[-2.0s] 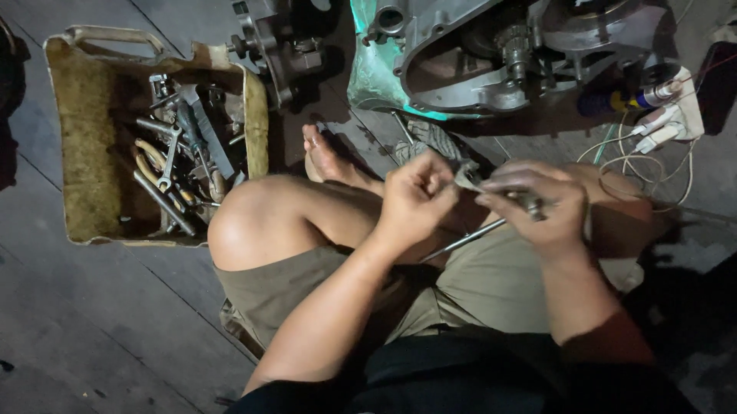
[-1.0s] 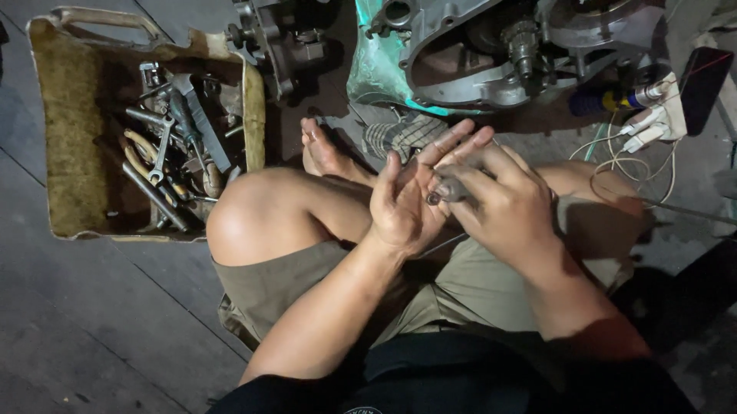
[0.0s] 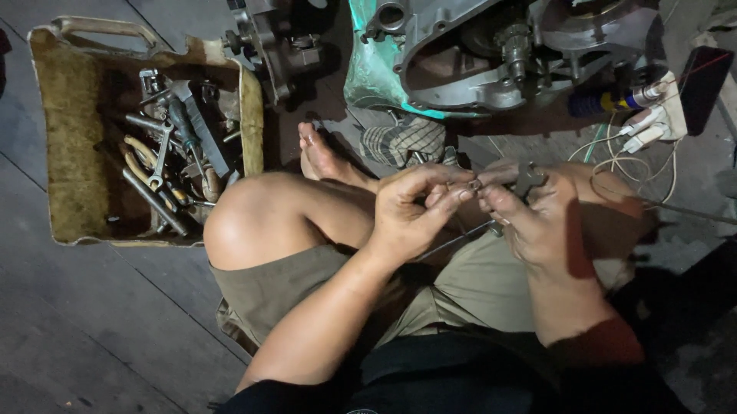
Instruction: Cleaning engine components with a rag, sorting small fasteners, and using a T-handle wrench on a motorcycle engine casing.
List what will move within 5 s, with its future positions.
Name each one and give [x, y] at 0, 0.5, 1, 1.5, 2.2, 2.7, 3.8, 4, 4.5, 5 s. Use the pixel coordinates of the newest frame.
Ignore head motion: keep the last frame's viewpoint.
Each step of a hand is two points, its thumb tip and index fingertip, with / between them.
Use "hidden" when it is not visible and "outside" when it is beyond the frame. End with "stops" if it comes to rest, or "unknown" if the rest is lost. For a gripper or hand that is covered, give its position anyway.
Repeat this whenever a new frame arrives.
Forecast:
steel combination wrench: [516, 195] [517, 198] [525, 199] [530, 193] [616, 35] outside [568, 1] outside outside outside
small metal nut: [474, 184] [480, 189] [499, 185] [521, 180] outside hidden hidden hidden hidden outside
left hand: [476, 194]/[473, 179] [474, 196]/[471, 188] [474, 194]/[477, 190] [425, 54]/[428, 26] [370, 22]/[368, 6] [377, 22]/[378, 5] outside [293, 5]/[367, 3] [291, 38]/[358, 35] [316, 24]/[377, 29]
right hand: [492, 180]/[484, 183] [486, 188]/[486, 180] [478, 196]/[482, 181] [526, 193]/[517, 169] outside outside/[579, 16] outside/[578, 7] outside/[556, 16] outside/[542, 22] [628, 15]/outside

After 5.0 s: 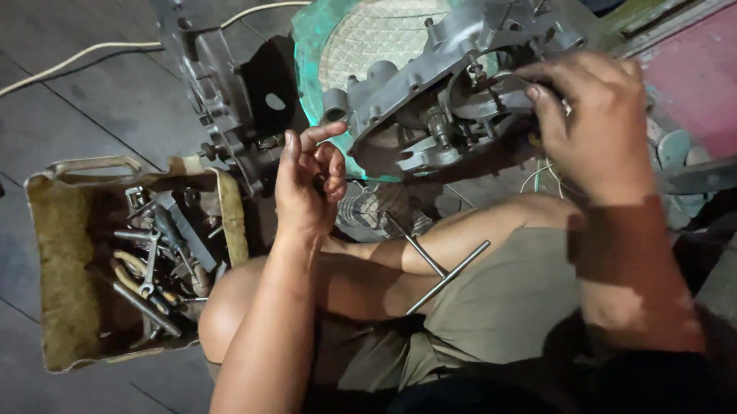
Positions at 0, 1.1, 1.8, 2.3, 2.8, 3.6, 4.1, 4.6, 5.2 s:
steel combination wrench: [512, 83] [505, 78] [396, 112] [402, 175] [428, 235] [421, 230] [424, 224] [453, 207] [422, 211]
handful of nuts and washers: [319, 181] [325, 165] hidden hidden [366, 196] [366, 212] [379, 216] [375, 215] [378, 224]
left hand: [286, 133]/[338, 127] [296, 128]/[343, 124] [306, 138]/[340, 135] [294, 135]/[340, 127] [274, 175]/[365, 124] [276, 196]/[380, 131] [282, 206]/[381, 127] [285, 192]/[388, 131] [307, 189]/[397, 139]
right hand: [537, 94]/[529, 75] [523, 86]/[516, 69] [432, 103]/[418, 95] [406, 167]/[397, 159] [407, 224]/[407, 205] [391, 223]/[396, 200] [400, 222]/[403, 197] [409, 215]/[415, 197] [416, 209]/[407, 190]

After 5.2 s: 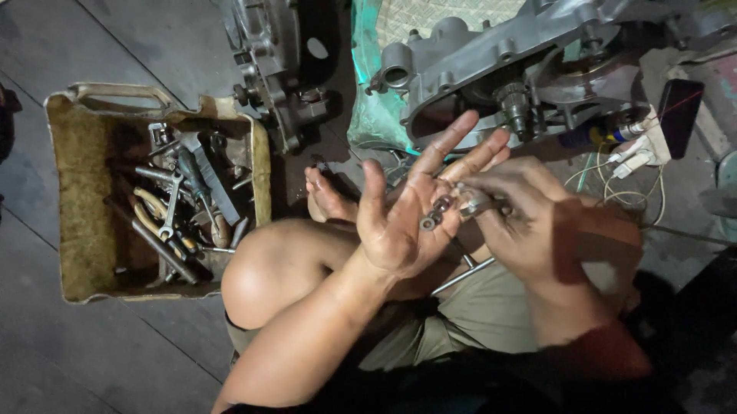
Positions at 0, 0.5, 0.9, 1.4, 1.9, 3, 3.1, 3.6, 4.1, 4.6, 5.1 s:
steel combination wrench: [481, 204] [511, 186] [500, 209] [496, 212] [537, 213] [568, 140] [565, 139] [568, 140] [574, 134] [537, 192] [491, 197]
handful of nuts and washers: [436, 212] hidden hidden hidden [415, 204] [390, 176] [387, 176] [387, 180] [353, 157] hidden hidden
small metal nut: [458, 187] [479, 188] [476, 197] [479, 196] [501, 201] [558, 121] [557, 120] [564, 119] [568, 115] hidden hidden
left hand: [368, 163]/[470, 119] [474, 194]/[477, 182] [475, 198]/[470, 196] [478, 202]/[479, 197] [366, 142]/[451, 145] [322, 132]/[412, 124] [320, 131]/[409, 121] [317, 134]/[408, 119] [273, 116]/[361, 89] [424, 160]/[429, 145] [463, 209]/[464, 199]
right hand: [474, 200]/[470, 178] [481, 190]/[502, 201] [482, 200]/[485, 196] [478, 199]/[483, 194] [490, 208]/[502, 196] [547, 123]/[564, 127] [551, 121]/[568, 127] [562, 130]/[569, 122] [562, 133]/[581, 123] [508, 182]/[513, 175] [472, 201]/[472, 196]

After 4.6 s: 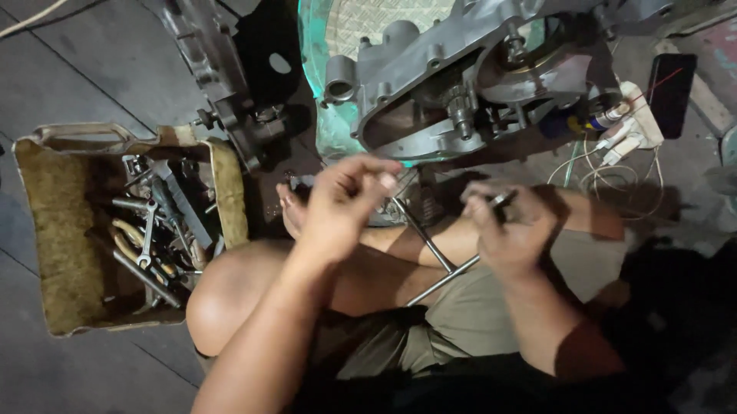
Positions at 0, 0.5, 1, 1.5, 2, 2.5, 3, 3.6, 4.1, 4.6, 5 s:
steel combination wrench: [499, 202] [455, 209] [444, 228] [476, 221] [470, 219] [433, 236] [392, 246] [389, 246] [425, 259] [463, 250] [470, 255]
T-handle socket wrench: [431, 246] [431, 246] [431, 246] [431, 246] [431, 246] [431, 246] [431, 246] [431, 246] [431, 246] [413, 228] [435, 257]
left hand: [383, 178]/[388, 161] [429, 222]/[429, 212] [422, 221]/[419, 222] [369, 166]/[447, 178] [425, 200]/[437, 235] [377, 234]/[385, 247] [111, 268]/[117, 275] [128, 162]/[123, 153] [131, 153]/[114, 153] [106, 194]/[95, 184] [101, 234]/[97, 226]
right hand: [470, 194]/[475, 186] [437, 214]/[437, 209] [436, 219]/[432, 213] [452, 207]/[460, 205] [451, 225]/[465, 212] [428, 254]/[415, 231] [392, 254]/[386, 240] [392, 259]/[388, 247] [408, 273]/[408, 253] [444, 266]/[432, 256] [458, 261]/[446, 243]

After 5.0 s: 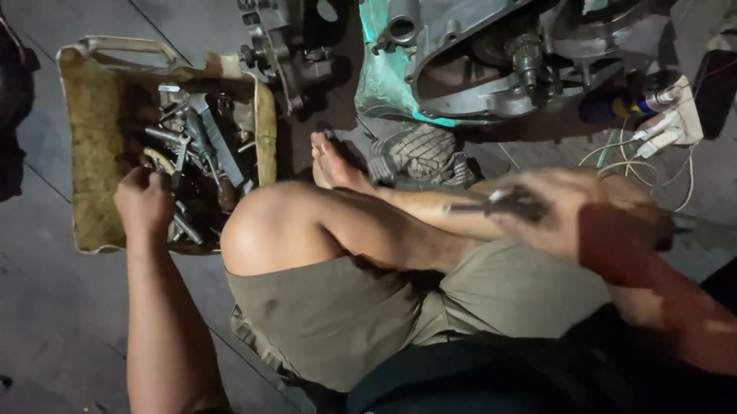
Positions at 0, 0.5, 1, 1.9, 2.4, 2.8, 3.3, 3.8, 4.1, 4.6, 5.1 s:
T-handle socket wrench: [484, 207] [460, 162] [455, 164] [447, 158] [428, 161] [423, 166] stops
left hand: [153, 177]/[149, 171] [173, 181]/[171, 181] [166, 181]/[175, 187] [178, 186]/[181, 179] [184, 189]/[190, 187] [179, 191]/[189, 193] [191, 191]/[192, 184] [171, 180]/[176, 190] [182, 181]/[192, 190] [209, 195]/[207, 189] [210, 195]/[208, 184]
right hand: [507, 211]/[497, 193] [510, 143]/[497, 154] [506, 165]/[501, 156] [539, 150]/[534, 135] [452, 168]/[443, 160] [440, 176]/[423, 158] [439, 181]/[427, 163] [441, 182]/[429, 162] [441, 183]/[430, 162] stops

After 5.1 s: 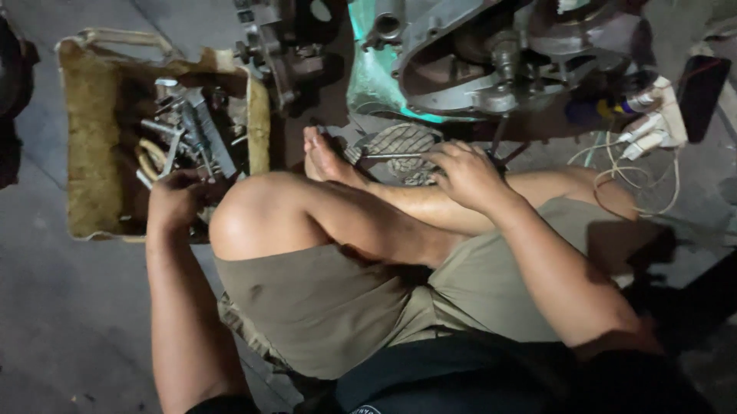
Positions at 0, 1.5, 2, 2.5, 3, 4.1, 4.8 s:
left hand: [206, 185]/[203, 174] [201, 175]/[195, 171] [190, 176]/[187, 195] [187, 200]/[191, 205] [153, 194]/[163, 209] [196, 230]/[188, 219] [41, 243]/[45, 241]
right hand: [433, 179]/[428, 159] [427, 187]/[425, 163] [447, 169]/[448, 145] [481, 121]/[514, 105] [494, 138]/[525, 96] [399, 211]/[393, 174] [387, 200]/[373, 172]

